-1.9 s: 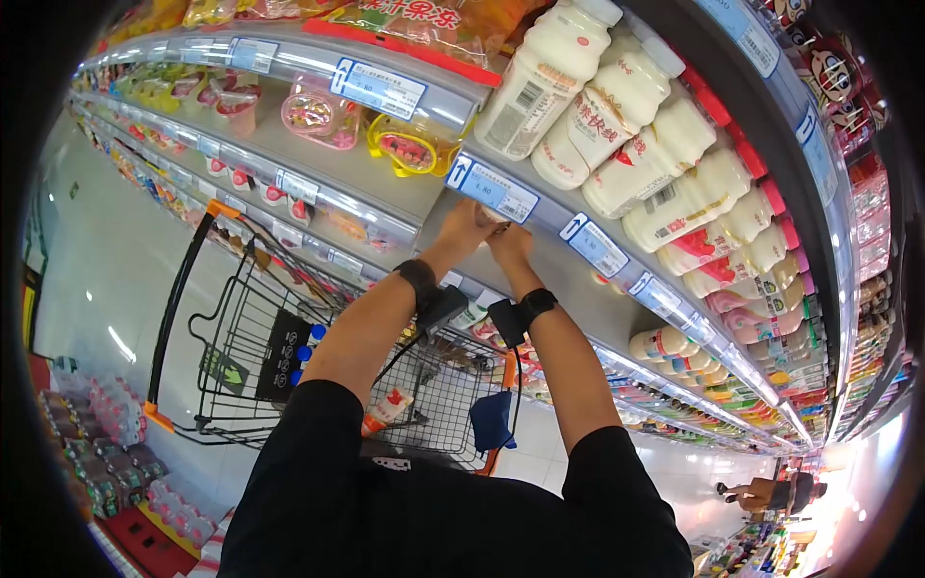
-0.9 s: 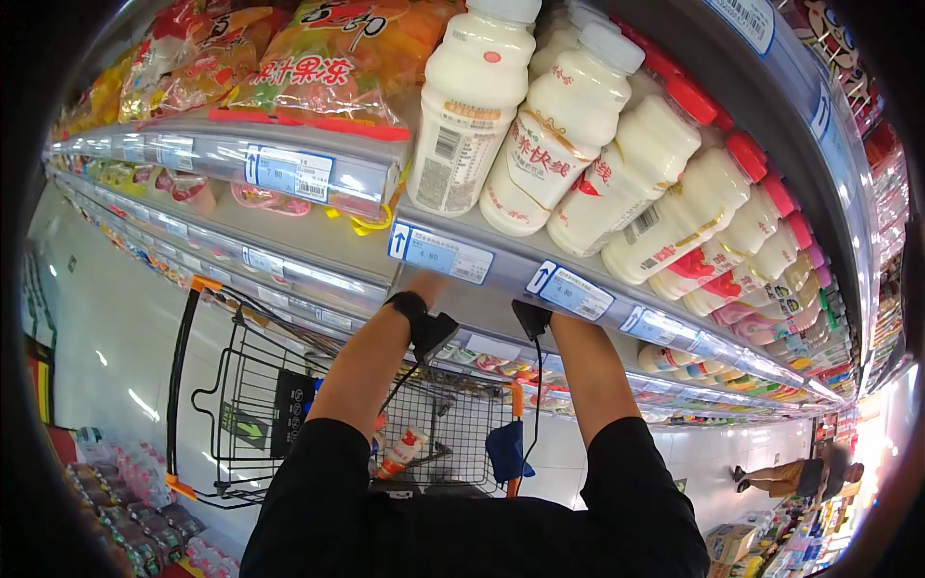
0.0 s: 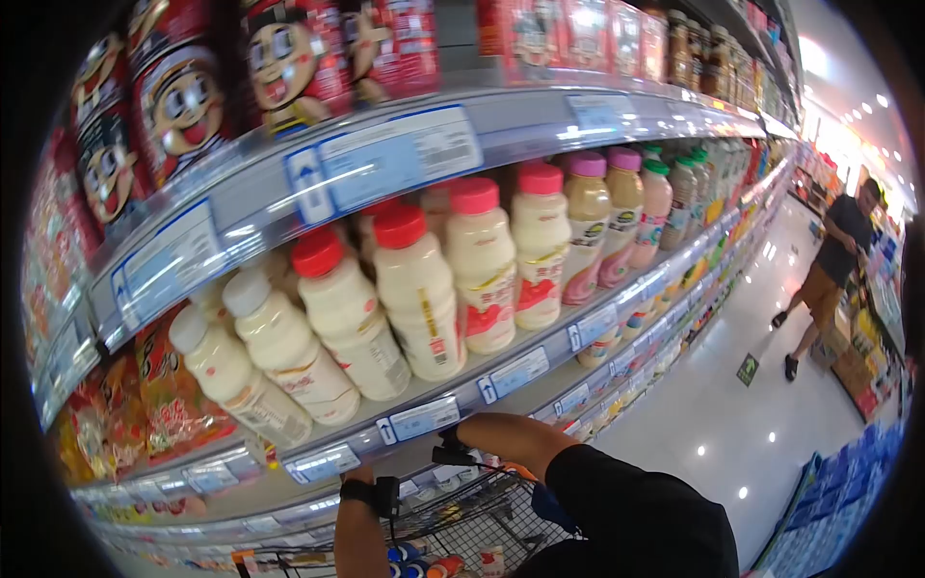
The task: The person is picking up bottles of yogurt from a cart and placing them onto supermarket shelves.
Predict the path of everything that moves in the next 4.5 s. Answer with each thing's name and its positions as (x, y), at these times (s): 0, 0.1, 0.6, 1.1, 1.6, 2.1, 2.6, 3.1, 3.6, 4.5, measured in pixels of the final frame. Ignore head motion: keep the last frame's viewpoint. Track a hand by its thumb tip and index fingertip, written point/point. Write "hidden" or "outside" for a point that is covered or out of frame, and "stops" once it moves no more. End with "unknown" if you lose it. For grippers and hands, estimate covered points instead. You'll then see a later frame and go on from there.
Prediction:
orange-capped yogurt bottle: hidden hidden hidden hidden outside outside outside outside (447, 571) (549, 553)
left hand: (373, 443)/(362, 429) (370, 443)/(359, 429) (375, 430)/(366, 416) (436, 526)/(421, 515) outside outside outside outside (456, 576)/(448, 570) (569, 568)/(544, 542)
right hand: (386, 408)/(387, 395) (391, 414)/(392, 400) (369, 412)/(372, 397) (470, 514)/(457, 500) (544, 548)/(528, 538) (522, 569)/(508, 563) outside/(448, 572) outside/(425, 575) (455, 577)/(447, 565) (566, 556)/(561, 532)

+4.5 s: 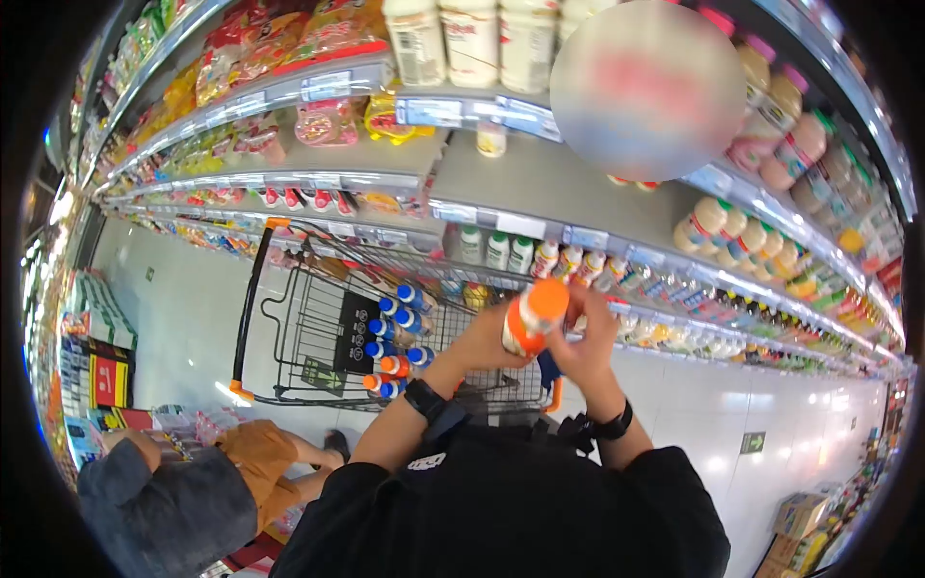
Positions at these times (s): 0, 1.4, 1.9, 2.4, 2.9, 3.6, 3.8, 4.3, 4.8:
orange-capped yogurt bottle: (532, 319) (637, 413) (651, 387) (660, 361) (659, 379) (617, 318) (618, 265) (614, 190) (628, 179)
left hand: (530, 359)/(536, 314) (610, 441)/(644, 418) (628, 405)/(660, 404) (641, 402)/(644, 372) (619, 375)/(662, 426) (618, 363)/(621, 328) (621, 279)/(623, 244) (616, 211)/(612, 187) (622, 198)/(618, 177)
right hand: (545, 324)/(562, 291) (653, 410)/(633, 370) (660, 384)/(651, 347) (665, 362)/(670, 329) (670, 383)/(650, 335) (616, 349)/(638, 302) (627, 287)/(649, 246) (633, 212)/(655, 181) (642, 195)/(666, 176)

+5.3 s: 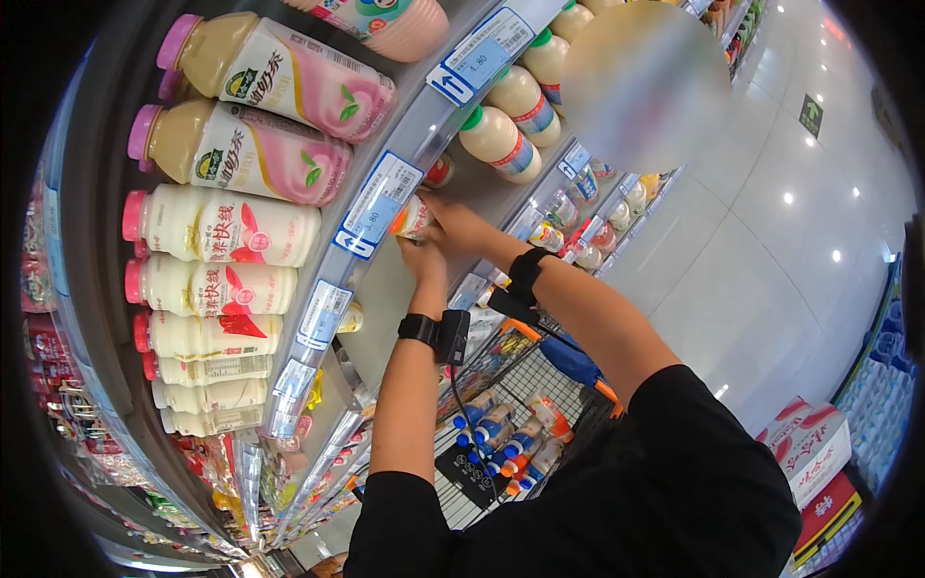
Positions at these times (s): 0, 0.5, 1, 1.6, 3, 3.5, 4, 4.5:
blue-capped yogurt bottle: hidden hidden hidden hidden (485, 469) (473, 472) (420, 510) (414, 565)
left hand: (430, 228)/(408, 216) (418, 227)/(405, 218) (415, 221)/(410, 215) (417, 239)/(399, 241) (520, 473)/(516, 468) (513, 477)/(507, 467) (475, 495)/(453, 470) (431, 550)/(433, 507)
right hand: (423, 234)/(415, 194) (412, 229)/(415, 193) (411, 224)/(410, 186) (443, 248)/(426, 204) (508, 465)/(498, 452) (501, 465)/(489, 457) (434, 503)/(416, 493) (433, 521)/(414, 490)

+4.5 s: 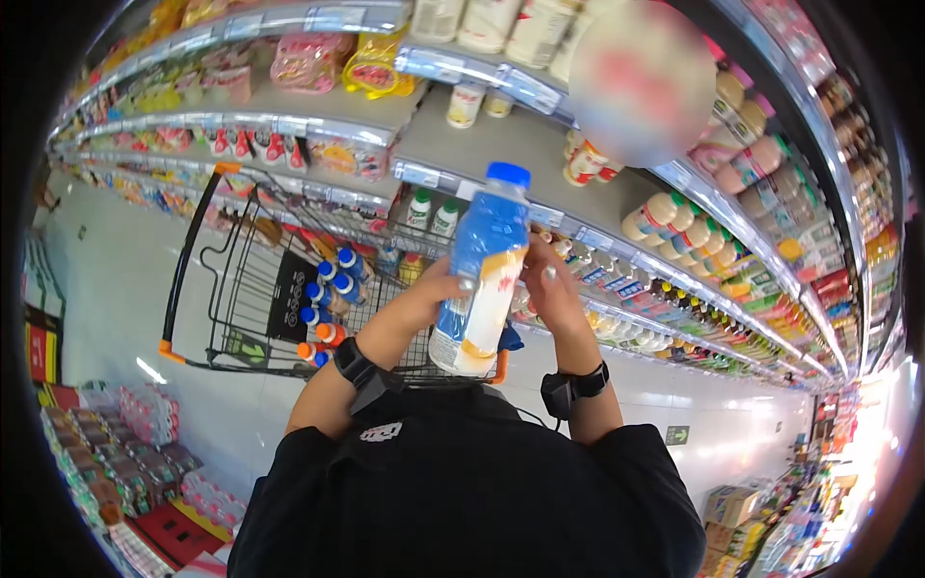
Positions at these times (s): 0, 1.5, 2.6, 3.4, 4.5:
blue-capped yogurt bottle: (480, 275) (617, 296) (545, 202) hidden hidden
left hand: (466, 285)/(498, 261) (547, 291)/(609, 335) (524, 206)/(528, 171) (508, 146)/(496, 129) (482, 155)/(472, 155)
right hand: (543, 265)/(516, 234) (681, 300)/(618, 231) (529, 215)/(553, 176) (514, 138)/(526, 134) (493, 163)/(499, 166)

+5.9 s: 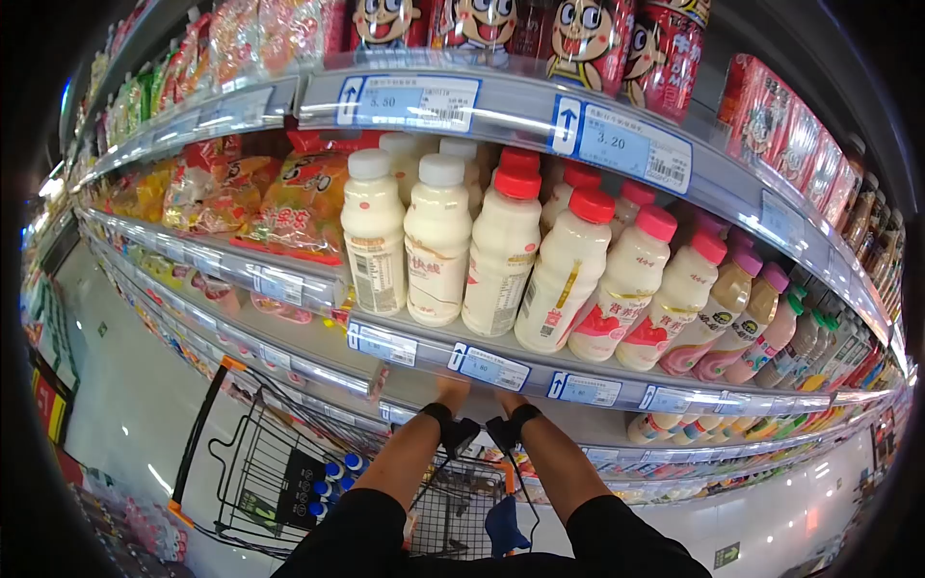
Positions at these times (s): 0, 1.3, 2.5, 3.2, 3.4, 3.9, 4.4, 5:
blue-capped yogurt bottle: (320, 517) (320, 517) (320, 517) (315, 515) (318, 518) (321, 516) (301, 502) (427, 561)
left hand: (467, 370)/(462, 364) (329, 496)/(358, 485) (369, 538)/(385, 538) (333, 537)/(330, 528) (337, 540)/(336, 535) (336, 544)/(335, 533) (318, 519)/(311, 488) (434, 568)/(435, 536)
right hand: (492, 388)/(495, 391) (445, 537)/(448, 490) (389, 553)/(388, 540) (316, 522)/(315, 501) (316, 522)/(313, 510) (311, 521)/(312, 516) (300, 520)/(302, 499) (459, 564)/(464, 546)

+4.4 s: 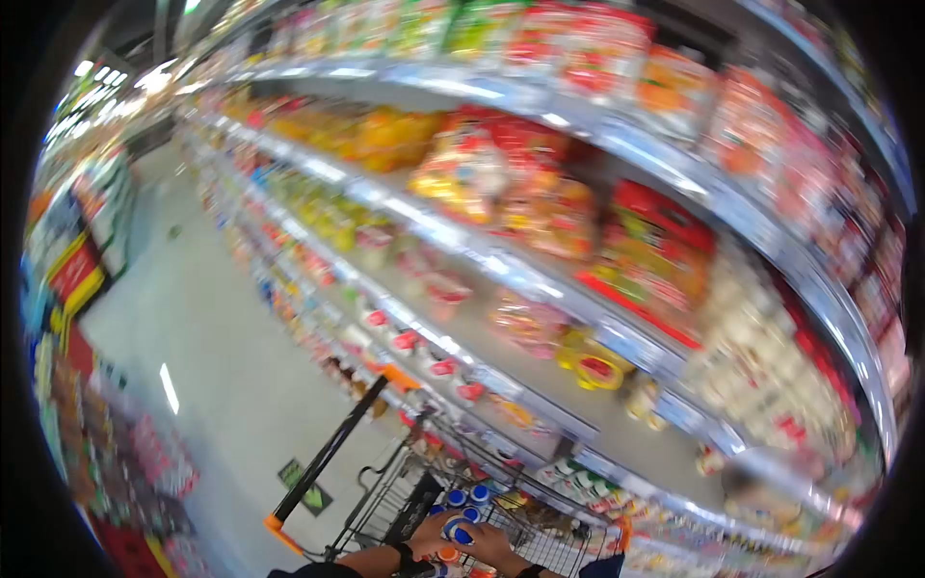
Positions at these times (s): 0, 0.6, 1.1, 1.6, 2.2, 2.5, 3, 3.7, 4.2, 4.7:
blue-capped yogurt bottle: (461, 529) outside outside outside outside (664, 574) (658, 577) (655, 518) (654, 434) (640, 432)
left hand: (460, 544)/(460, 512) outside/(615, 567) outside outside outside/(695, 570) (660, 573)/(663, 543) outside/(664, 550) (631, 527)/(660, 488) (649, 452)/(644, 424) (630, 427)/(627, 414)
right hand: (454, 546)/(462, 526) outside/(674, 567) outside outside outside outside outside (642, 504)/(665, 485) (641, 447)/(654, 431) (637, 438)/(641, 446)

